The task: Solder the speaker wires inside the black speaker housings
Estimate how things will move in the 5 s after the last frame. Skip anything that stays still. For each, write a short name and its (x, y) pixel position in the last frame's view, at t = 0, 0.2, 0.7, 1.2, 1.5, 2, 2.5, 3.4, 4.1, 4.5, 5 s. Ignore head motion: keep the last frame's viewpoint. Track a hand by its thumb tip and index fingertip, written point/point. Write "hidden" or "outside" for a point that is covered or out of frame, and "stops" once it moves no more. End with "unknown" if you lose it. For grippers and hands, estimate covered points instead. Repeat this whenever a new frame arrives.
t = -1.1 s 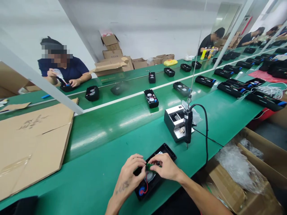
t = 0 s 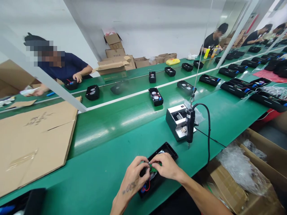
black speaker housing: (155, 171) (155, 170) (156, 169) (155, 168) (155, 168) (155, 166) (156, 164) (157, 165) (157, 165) (158, 166) (152, 157)
left hand: (147, 167)/(149, 169) (147, 167)/(150, 169) (147, 163)/(149, 166) (146, 162)/(149, 163) (147, 166)/(148, 167) (151, 175)/(148, 172) (152, 181)/(153, 173) (155, 182)/(155, 178) (155, 182)/(156, 176) (157, 180)/(157, 172) (149, 171)/(143, 170)
right hand: (153, 165)/(148, 166) (154, 163)/(149, 165) (153, 159)/(149, 162) (153, 157)/(149, 159) (153, 156)/(149, 158) (159, 164)/(153, 168) (160, 173)/(156, 179) (163, 172)/(157, 183) (164, 174)/(158, 184) (163, 179)/(160, 180) (152, 167)/(145, 160)

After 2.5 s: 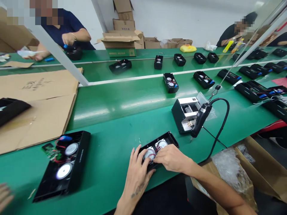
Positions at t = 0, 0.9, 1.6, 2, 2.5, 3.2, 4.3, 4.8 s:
black speaker housing: (156, 150) (157, 151) (157, 152) (157, 153) (153, 143) (156, 146) stops
black electric screwdriver: (201, 120) (201, 120) (201, 120) (201, 120) (201, 120) (201, 120) (209, 109) (193, 127)
left hand: (149, 165)/(152, 158) (152, 166)/(153, 163) (152, 166)/(154, 162) (154, 165)/(156, 158) (149, 156)/(143, 154) (152, 161)/(149, 159) (155, 155)/(153, 157) (158, 158)/(156, 156)
right hand: (159, 159)/(154, 164) (162, 160)/(155, 168) (163, 161)/(155, 169) (162, 165)/(158, 166) (152, 153)/(145, 145) (164, 142)/(160, 133) (195, 113)/(200, 116) unknown

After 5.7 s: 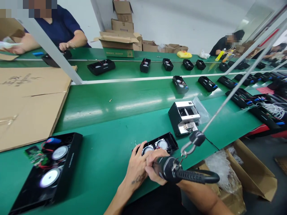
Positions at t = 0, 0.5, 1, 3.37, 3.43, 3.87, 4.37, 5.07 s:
black speaker housing: (155, 150) (157, 152) (159, 153) hidden (159, 122) (158, 88) stops
black speaker housing: (52, 170) (52, 170) (52, 170) (52, 170) (52, 170) (52, 170) (99, 163) (148, 156)
black electric screwdriver: (165, 167) (214, 140) (207, 116) (196, 125) stops
left hand: (150, 158)/(155, 153) (147, 162)/(147, 162) (160, 162)/(160, 156) unknown
right hand: (144, 171)/(148, 162) (197, 128)/(202, 123) (193, 120)/(197, 118) (189, 140)/(196, 134) (185, 144)/(191, 138) (175, 147)/(172, 144) (169, 150)/(168, 147) (169, 161)/(161, 139)

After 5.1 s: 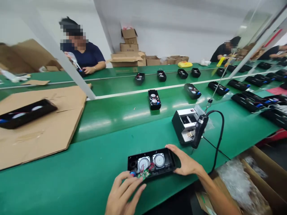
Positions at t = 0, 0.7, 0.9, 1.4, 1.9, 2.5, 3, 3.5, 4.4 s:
black speaker housing: (152, 164) (158, 159) (157, 159) (159, 161) (158, 160) (158, 156) (159, 156) (158, 155) (160, 162)
left hand: (139, 182)/(143, 179) (141, 183)/(146, 182) (143, 179)/(144, 176) (148, 176)/(152, 170) (153, 177)/(155, 171) (153, 166)/(147, 164) (153, 166)/(146, 163) (152, 166)/(146, 165) (154, 178)/(151, 175)
right hand: (175, 171)/(166, 147) (156, 176)/(151, 179) (169, 161)/(163, 162) (163, 171)/(160, 176) (163, 176)/(159, 177) (159, 161)/(151, 158) (156, 165)/(151, 157) (154, 165)/(151, 156) (197, 132)/(204, 127)

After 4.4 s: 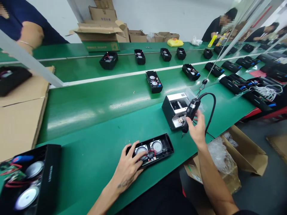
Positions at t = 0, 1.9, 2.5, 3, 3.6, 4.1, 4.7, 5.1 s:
black speaker housing: (150, 152) (153, 140) (153, 140) (150, 145) (143, 150) (142, 152) stops
black electric screwdriver: (191, 115) (170, 150) (167, 151) (193, 134) (196, 119) (187, 140) (199, 145) (206, 150)
left hand: (144, 167)/(141, 165) (149, 151)/(153, 148) (150, 151)/(154, 144) (146, 155)/(146, 155) (150, 163)/(147, 159) (148, 159)/(150, 159) (151, 159)/(153, 160) (150, 162)/(153, 163)
right hand: (187, 118)/(194, 112) (144, 153)/(149, 143) (145, 156)/(148, 151) (167, 134)/(173, 125) (181, 122)/(186, 117) (164, 144)/(169, 134) (175, 147)/(182, 137) (180, 152)/(187, 142)

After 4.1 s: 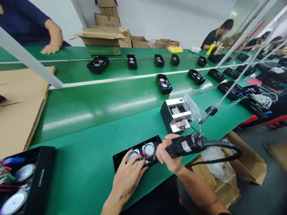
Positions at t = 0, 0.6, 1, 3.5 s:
black electric screwdriver: (184, 146) (195, 153) (204, 160) hidden
left hand: (145, 164)/(146, 164) (147, 165)/(149, 165) (146, 168)/(150, 168) (128, 168)/(136, 163)
right hand: (160, 149)/(166, 139) (171, 153)/(178, 142) (176, 159)/(183, 148) unknown

